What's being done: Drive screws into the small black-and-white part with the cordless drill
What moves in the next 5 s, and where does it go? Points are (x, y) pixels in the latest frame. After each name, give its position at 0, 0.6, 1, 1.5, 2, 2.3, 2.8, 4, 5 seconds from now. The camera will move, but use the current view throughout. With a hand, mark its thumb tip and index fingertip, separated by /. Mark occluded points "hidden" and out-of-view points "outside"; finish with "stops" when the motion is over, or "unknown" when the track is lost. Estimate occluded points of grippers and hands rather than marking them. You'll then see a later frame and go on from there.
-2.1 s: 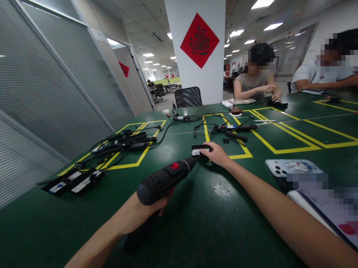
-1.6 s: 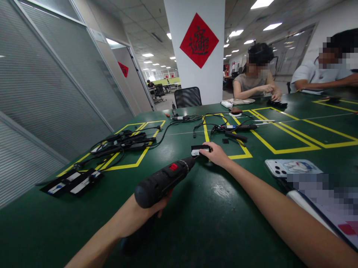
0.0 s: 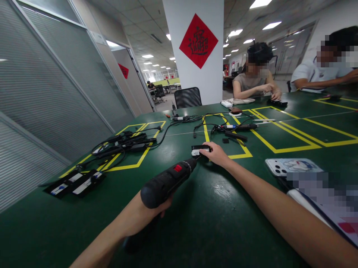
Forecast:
left hand: (173, 199)/(171, 199) (173, 197)/(176, 193) (173, 201)/(177, 192) (175, 201)/(177, 191) (172, 199)/(174, 199) (173, 198)/(173, 202) (173, 198)/(175, 190) (173, 197)/(175, 188) (171, 199)/(176, 191)

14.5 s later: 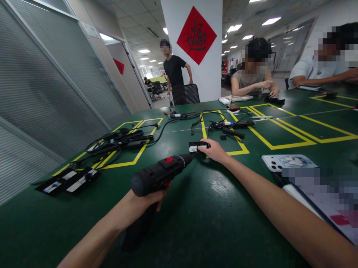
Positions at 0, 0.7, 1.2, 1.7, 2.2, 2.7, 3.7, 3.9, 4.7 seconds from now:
left hand: (167, 191)/(169, 187) (166, 191)/(169, 185) (166, 193)/(168, 192) (168, 192)/(170, 187) (168, 193)/(171, 176) (167, 194)/(169, 188) (167, 192)/(170, 177) (168, 192)/(170, 179) (167, 192)/(170, 182)

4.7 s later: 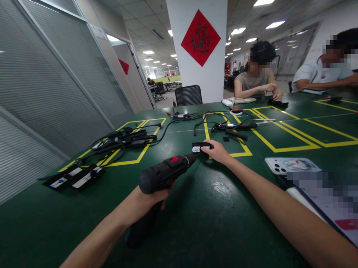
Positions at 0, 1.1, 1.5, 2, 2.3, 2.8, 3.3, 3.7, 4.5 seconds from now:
left hand: (171, 190)/(174, 181) (170, 191)/(174, 188) (170, 191)/(173, 189) (171, 190)/(174, 188) (171, 191)/(174, 188) (170, 191)/(173, 185) (171, 192)/(173, 184) (169, 192)/(173, 182) (171, 190)/(172, 185)

